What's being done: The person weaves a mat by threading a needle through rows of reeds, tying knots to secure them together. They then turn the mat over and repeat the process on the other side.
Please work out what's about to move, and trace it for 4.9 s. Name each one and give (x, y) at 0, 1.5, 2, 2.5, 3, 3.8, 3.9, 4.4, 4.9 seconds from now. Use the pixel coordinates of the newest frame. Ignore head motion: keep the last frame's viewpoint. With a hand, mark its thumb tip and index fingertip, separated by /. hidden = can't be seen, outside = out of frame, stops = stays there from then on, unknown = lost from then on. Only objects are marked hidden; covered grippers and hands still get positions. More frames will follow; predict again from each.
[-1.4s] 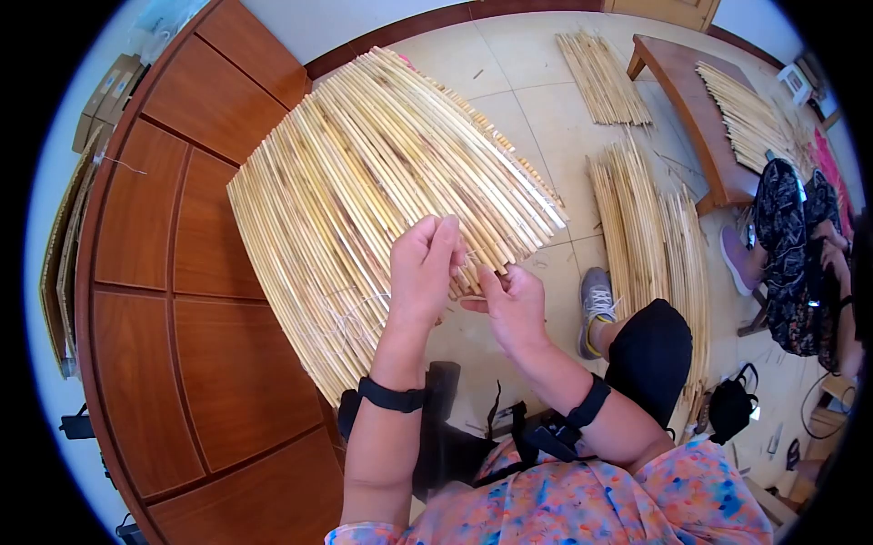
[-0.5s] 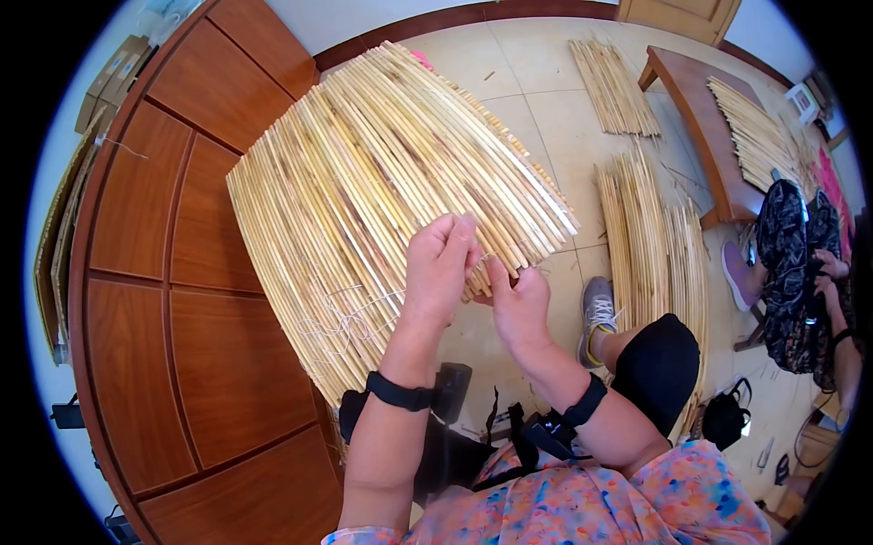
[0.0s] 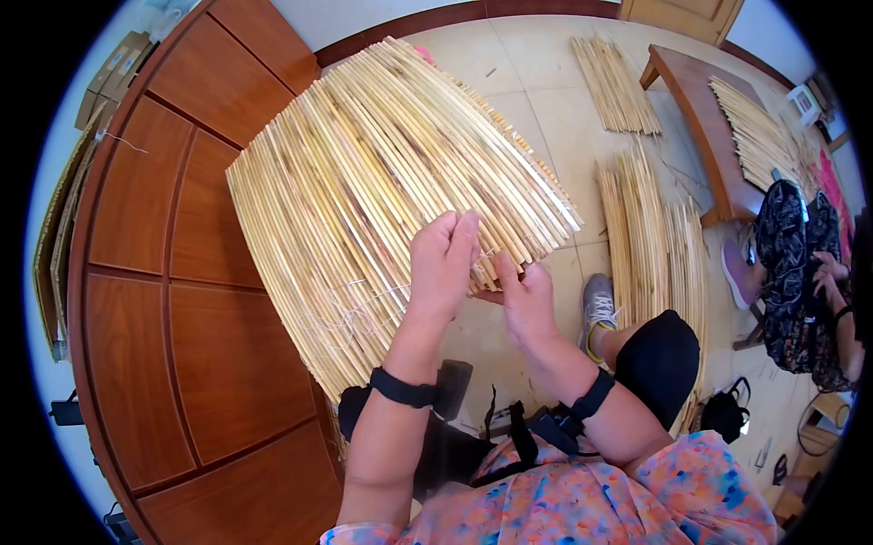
woven reed mat: (382, 196) (383, 194) (393, 192) (394, 187) (387, 185) (382, 188) (384, 188) (369, 198) (401, 179)
left hand: (473, 214)/(473, 248) (488, 227)/(463, 252) (507, 241)/(469, 258) (495, 231)/(463, 256) (499, 221)/(467, 249) (448, 210)/(429, 237) (426, 209)/(408, 226) (328, 279)/(321, 268) (432, 277)/(427, 252)
right hand: (497, 256)/(489, 247) (497, 257)/(489, 250) (496, 255)/(489, 257) (524, 242)/(509, 245) (530, 230)/(521, 253) (532, 224)/(520, 241) (532, 223)/(520, 243) (537, 223)/(522, 235) (549, 235)/(531, 247)

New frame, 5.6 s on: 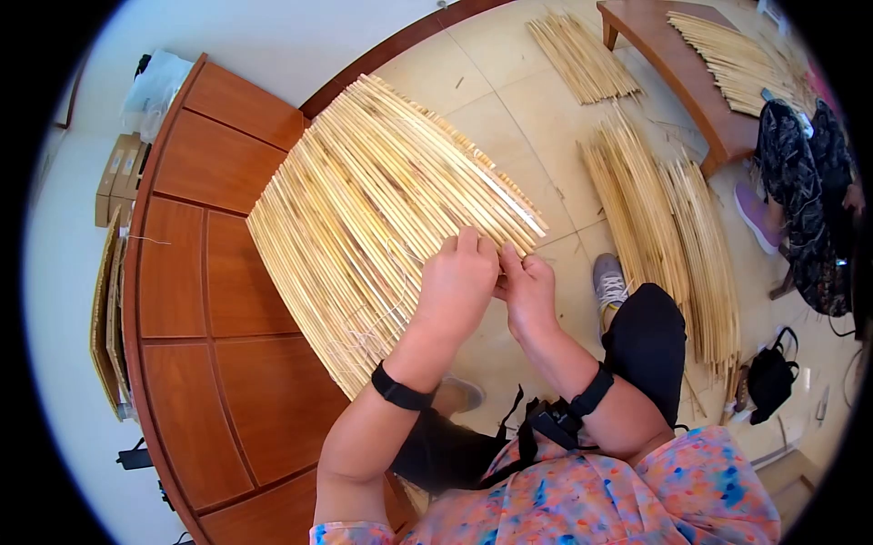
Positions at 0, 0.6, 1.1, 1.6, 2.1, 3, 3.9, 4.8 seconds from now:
woven reed mat: (378, 211) (394, 205) (392, 206) (394, 203) (393, 205) (391, 208) (348, 254) (246, 414)
needle with white thread: hidden hidden hidden (455, 239) (466, 245) (487, 255) hidden hidden
left hand: (481, 268)/(477, 261) (481, 258)/(475, 256) (482, 257)/(475, 255) (453, 244)/(447, 240) (469, 267)/(461, 264) (485, 257)/(481, 250) (433, 313)/(441, 269) (347, 471)/(337, 462)
right hand: (507, 244)/(492, 256) (500, 249)/(490, 262) (501, 247)/(490, 258) (503, 244)/(489, 252) (505, 246)/(488, 254) (504, 248)/(490, 260) (525, 271)/(501, 234) (466, 434)/(431, 440)

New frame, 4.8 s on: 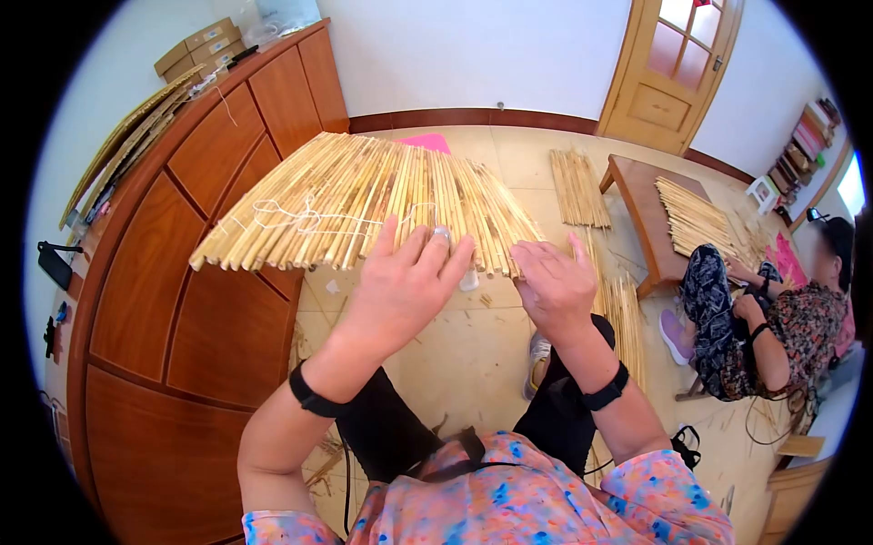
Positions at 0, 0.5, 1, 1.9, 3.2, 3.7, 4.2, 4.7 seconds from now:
woven reed mat: (389, 202) (367, 243) (435, 368) (463, 323) (464, 330) (442, 344) (427, 343) (446, 341)
left hand: (441, 268)/(464, 240) (448, 318)/(487, 299) (461, 329)/(481, 320) (507, 371)/(515, 351) (404, 276)/(402, 248) (319, 269)/(314, 256) (327, 278)/(312, 264) (271, 300)/(258, 281)
right hand: (521, 271)/(519, 249) (557, 362)/(572, 338) (531, 386)/(541, 374) (557, 371)/(560, 362) (565, 409)/(569, 396) (556, 431)/(562, 416) (565, 415)/(590, 418) (572, 416)/(572, 404)

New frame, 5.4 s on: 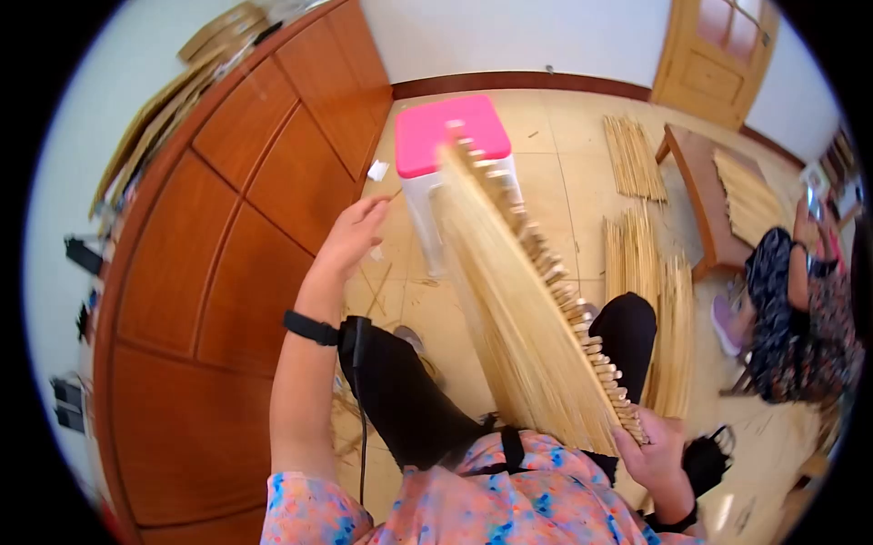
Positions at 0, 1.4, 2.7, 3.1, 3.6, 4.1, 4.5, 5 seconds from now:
woven reed mat: (525, 313) (474, 402) (665, 271) (663, 188) (779, 105) (795, 140) (716, 173) (700, 210)
needle with white thread: (393, 196) hidden hidden hidden (529, 365) (564, 366) (585, 372) (581, 372)
left hand: (383, 204)/(389, 199) (345, 276)/(351, 275) (476, 320)/(469, 312) (494, 336)/(482, 333) (517, 360)/(511, 362) (560, 366)/(559, 366) (575, 361)/(578, 365) (573, 370)/(572, 375)
right hand: (614, 432)/(622, 412) (607, 472)/(606, 458) (786, 376)/(780, 364) (837, 362)/(832, 345) unknown

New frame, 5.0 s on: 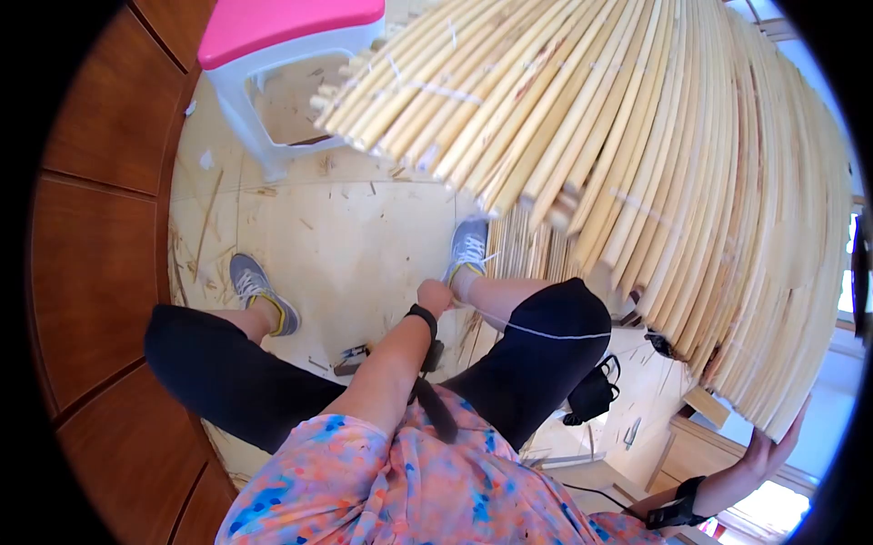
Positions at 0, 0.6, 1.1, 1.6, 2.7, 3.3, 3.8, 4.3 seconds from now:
woven reed mat: (655, 157) (624, 170) (643, 361) (560, 331) (525, 231) (568, 199) (626, 209) (583, 275)
needle with white thread: (457, 301) (289, 270) (78, 219) (137, 402) (73, 328) (102, 240) hidden hidden
left hand: (447, 298)/(446, 304) (322, 221)/(317, 220) (69, 207)/(79, 199) (140, 414)/(141, 418) (46, 285)/(44, 277) (100, 262)/(98, 251) unknown
right hand: (784, 406)/(802, 390) (764, 399)/(762, 373) (728, 442)/(727, 425) (716, 425)/(712, 403) (721, 405)/(714, 380) (676, 452)/(681, 426) (704, 431)/(713, 402) (698, 381)/(689, 365)

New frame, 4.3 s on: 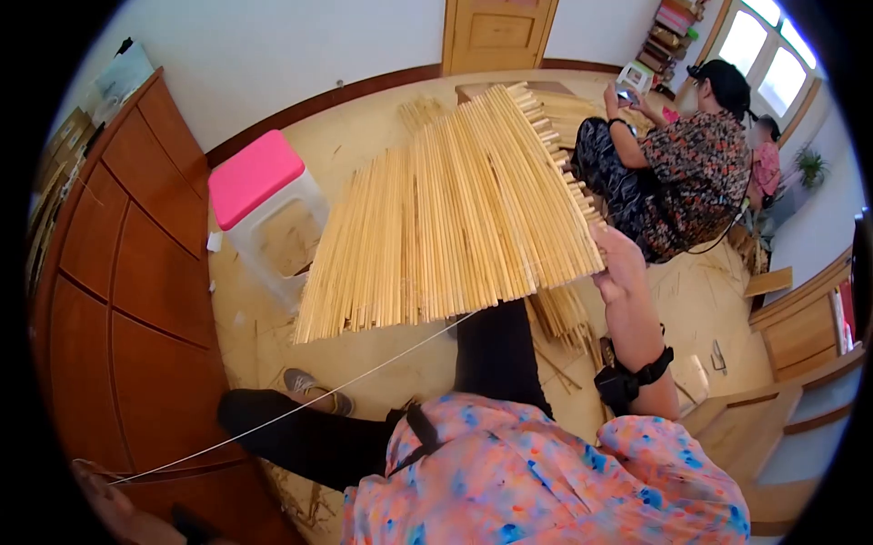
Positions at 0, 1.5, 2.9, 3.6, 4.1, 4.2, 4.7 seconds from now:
woven reed mat: (450, 225) (352, 279) (344, 250) (345, 244) stops
needle with white thread: (96, 471) (432, 306) (440, 299) (445, 288) (446, 321) (443, 319) (433, 285)
right hand: (592, 224)/(580, 222) (441, 281)/(439, 266) (441, 263)/(435, 253) (445, 252)/(438, 239) (434, 250)/(429, 239) stops

